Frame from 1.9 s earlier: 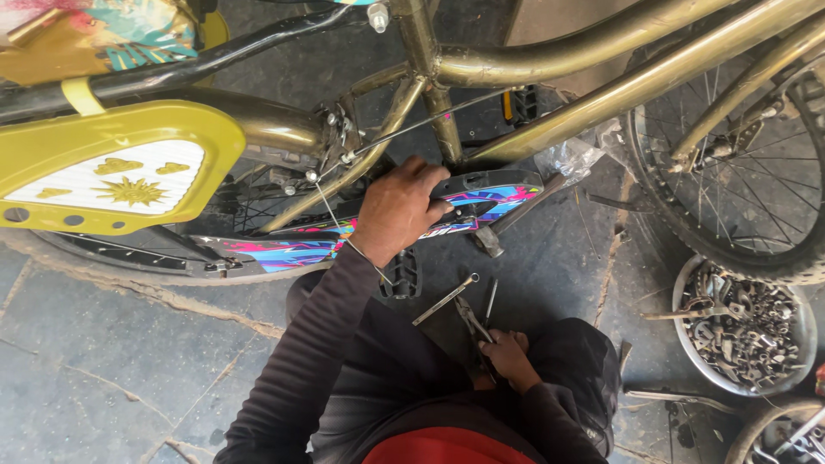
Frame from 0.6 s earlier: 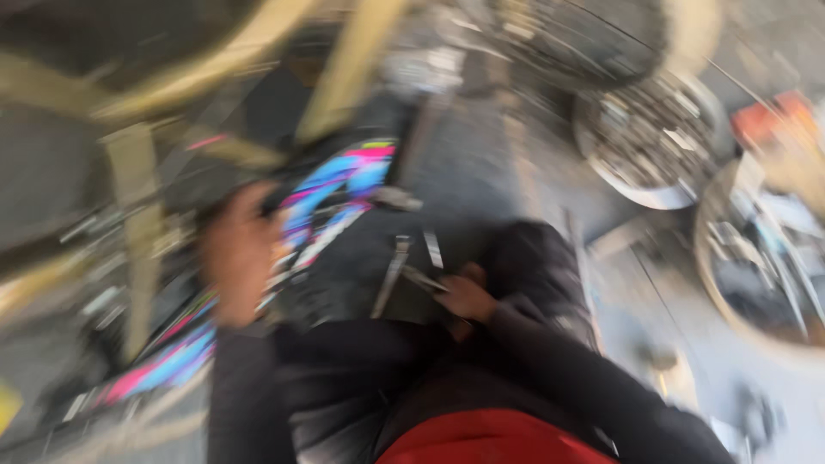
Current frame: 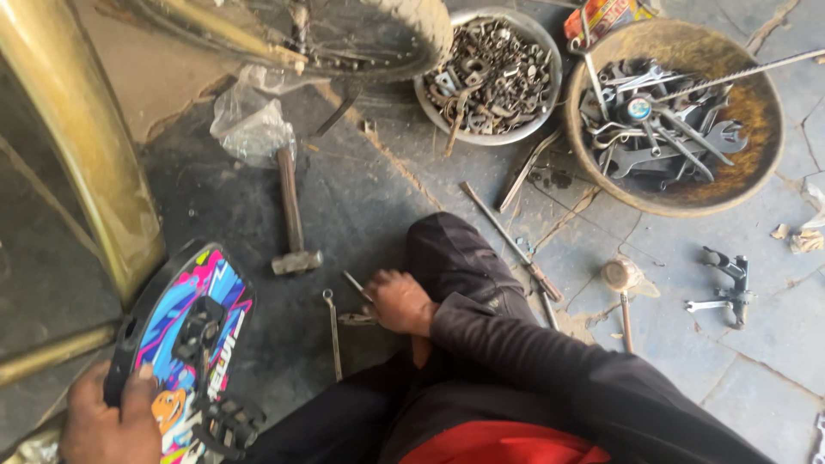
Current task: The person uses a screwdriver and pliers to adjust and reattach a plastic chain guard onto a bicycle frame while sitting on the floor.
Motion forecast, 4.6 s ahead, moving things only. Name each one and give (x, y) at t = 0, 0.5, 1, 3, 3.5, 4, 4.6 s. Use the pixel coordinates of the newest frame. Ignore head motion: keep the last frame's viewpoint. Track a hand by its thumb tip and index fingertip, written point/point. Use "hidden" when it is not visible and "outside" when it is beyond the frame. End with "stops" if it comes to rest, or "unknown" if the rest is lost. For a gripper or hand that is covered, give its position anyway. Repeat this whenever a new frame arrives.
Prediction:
colorful plastic chain guard: (181, 380) (151, 374) (146, 365) (167, 387) (163, 382) (170, 393) (160, 384)
metal pliers: (369, 317) (365, 280) stops
steel bowl of nuts and bolts: (489, 76) (489, 76) (456, 48) hidden hidden hidden (480, 77)
left hand: (146, 379)/(120, 383) (104, 402)/(97, 400) (98, 390)/(74, 389) (149, 310)/(114, 314) (155, 310)/(120, 309) (155, 317)/(120, 316) (140, 362)/(101, 365)
right hand: (371, 310)/(375, 296) (443, 129)/(435, 140) (455, 112)/(450, 118) unknown

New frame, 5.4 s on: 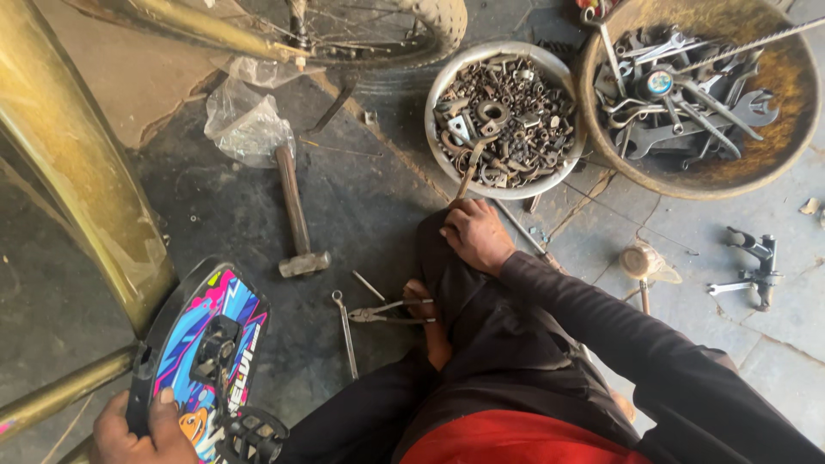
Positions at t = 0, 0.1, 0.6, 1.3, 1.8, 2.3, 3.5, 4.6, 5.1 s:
colorful plastic chain guard: (200, 380) (200, 378) (193, 371) (195, 356) (202, 345) (205, 343) (198, 326) (211, 319) (212, 308)
left hand: (167, 398)/(146, 407) (165, 397)/(147, 404) (158, 390)/(154, 395) (164, 382)/(158, 378) (171, 371)/(165, 369) (174, 368)/(164, 366) (168, 345)/(165, 347) (182, 338)/(184, 340) (182, 326)/(173, 332)
right hand: (445, 233)/(449, 224) (444, 232)/(447, 222) (443, 230)/(447, 217) (450, 229)/(454, 218) (464, 219)/(468, 210) (481, 141)/(521, 92) (503, 165)/(520, 133) (514, 98)/(543, 79) (491, 101)/(511, 89)

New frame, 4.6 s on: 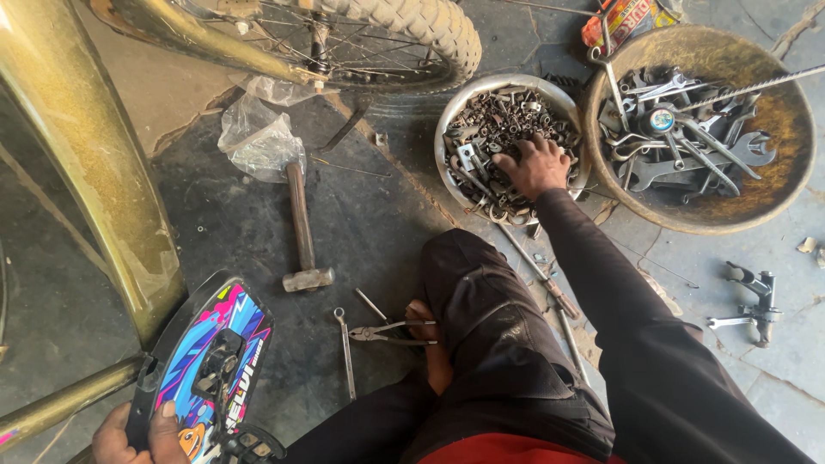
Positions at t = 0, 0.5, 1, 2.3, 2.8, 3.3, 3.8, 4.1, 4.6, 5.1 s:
colorful plastic chain guard: (200, 384) (201, 372) (190, 378) (157, 426) outside outside outside outside outside outside
small screw: hidden hidden hidden (436, 275) (380, 298) (276, 408) (141, 419) (49, 426) hidden hidden
left hand: (168, 408)/(169, 409) (168, 394)/(156, 402) (157, 403)/(149, 405) (133, 408)/(90, 409) (99, 405)/(48, 404) (74, 430)/(13, 434) (87, 438)/(17, 442) (83, 428)/outside (75, 421)/(7, 423) (88, 400)/(35, 399)
right hand: (495, 158)/(518, 141) (475, 161)/(491, 150) (494, 133)/(491, 130) (428, 276)/(434, 265) (394, 305)/(383, 295) (293, 395)/(278, 390) (108, 409)/(85, 405) (59, 414)/(34, 417) (61, 415)/(36, 415) (87, 377)/(82, 361)

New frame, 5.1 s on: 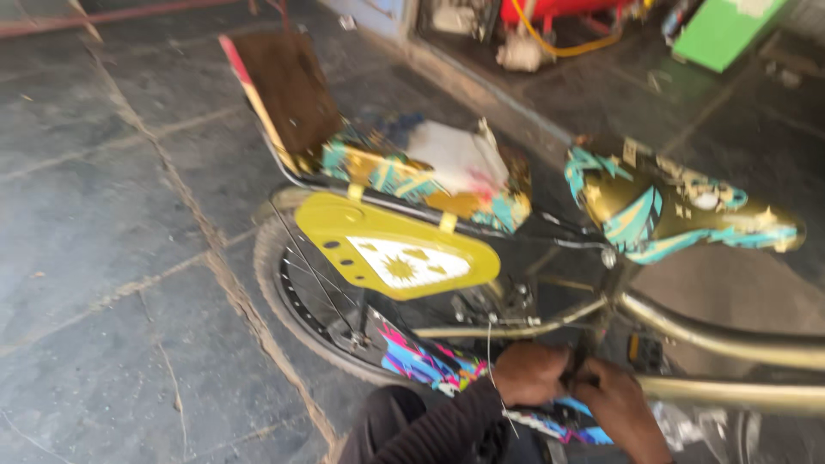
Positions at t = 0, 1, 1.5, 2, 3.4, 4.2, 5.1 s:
colorful plastic chain guard: (480, 378) (475, 372) (482, 379) (479, 385) (481, 388) (492, 396) (479, 387)
left hand: (568, 394)/(560, 363) (572, 401)/(582, 360) (576, 413)/(578, 383) (579, 412)/(575, 392) (570, 393)/(586, 389) (567, 397)/(577, 395) (572, 403)/(584, 371)
right hand: (576, 388)/(579, 381) (588, 400)/(592, 397) (587, 408)/(594, 405) (590, 405)/(595, 398) (582, 410)/(587, 406) (586, 401)/(587, 396) (590, 397)/(590, 388)

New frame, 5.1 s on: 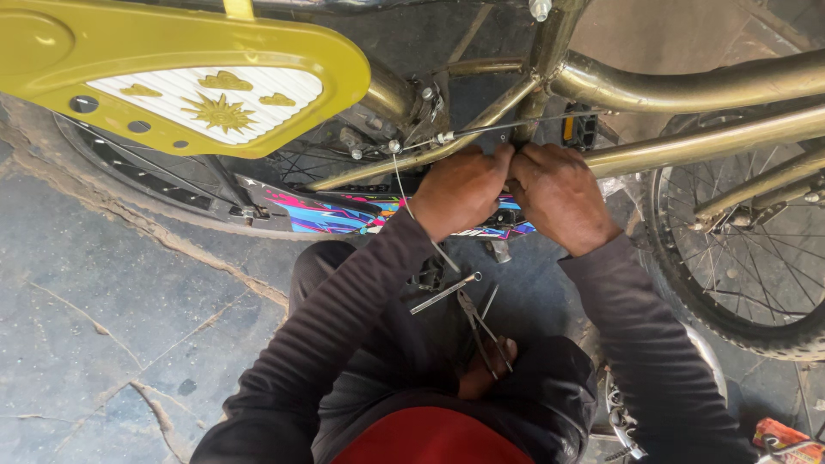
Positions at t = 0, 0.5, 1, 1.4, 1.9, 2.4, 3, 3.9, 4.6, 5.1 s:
colorful plastic chain guard: (393, 214) (397, 213) (390, 210) (402, 213) (397, 213) (414, 219) (437, 207) (434, 204) (415, 203) (421, 206)
green-handled screwdriver: (486, 309) (486, 309) (486, 309) (486, 309) (486, 309) (486, 309) (486, 309) (604, 302) (554, 311) (620, 132)
left hand: (495, 191)/(504, 152) (496, 186)/(501, 149) (496, 177)/(514, 137) (498, 174)/(510, 136) (500, 185)/(506, 149) (502, 183)/(502, 150) (505, 186)/(509, 158) (499, 188)/(502, 160) (499, 187)/(506, 156) (498, 185)/(518, 155)
right hand: (514, 180)/(513, 170) (515, 182)/(512, 173) (527, 173)/(527, 165) (519, 167)/(522, 160) (522, 177)/(522, 167) (507, 177)/(515, 168) (532, 280)/(535, 277) (621, 290)/(616, 287) (556, 342)/(560, 313) (649, 133)/(683, 87)

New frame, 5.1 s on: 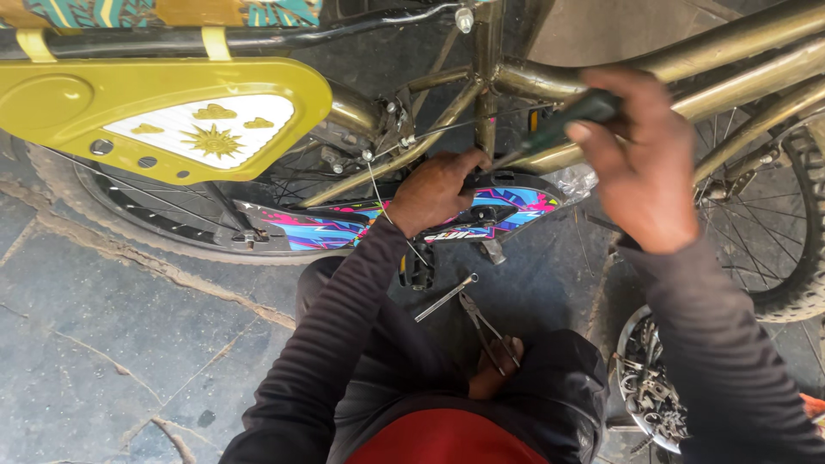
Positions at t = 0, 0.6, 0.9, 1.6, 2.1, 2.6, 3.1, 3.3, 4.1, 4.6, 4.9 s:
green-handled screwdriver: (548, 133) (492, 109) (493, 103) (497, 103) (511, 108) (537, 98) (534, 99) (521, 107) (518, 101) (504, 101) (516, 101)
left hand: (470, 194)/(483, 164) (471, 192)/(480, 168) (473, 190)/(480, 165) (473, 190)/(475, 156) (466, 164)/(469, 157) (480, 150)/(467, 155) (482, 148)/(470, 159) (480, 151)/(463, 162) (478, 150)/(469, 157) stops
right hand: (577, 129)/(596, 85) (518, 104)/(505, 59) (507, 100)/(498, 57) (501, 92)/(515, 47) (501, 97)/(525, 42) (526, 65)/(567, 34) (518, 72)/(554, 20) (521, 93)/(536, 41) (521, 81)/(540, 29) (505, 88)/(520, 49) (512, 72)/(548, 32)

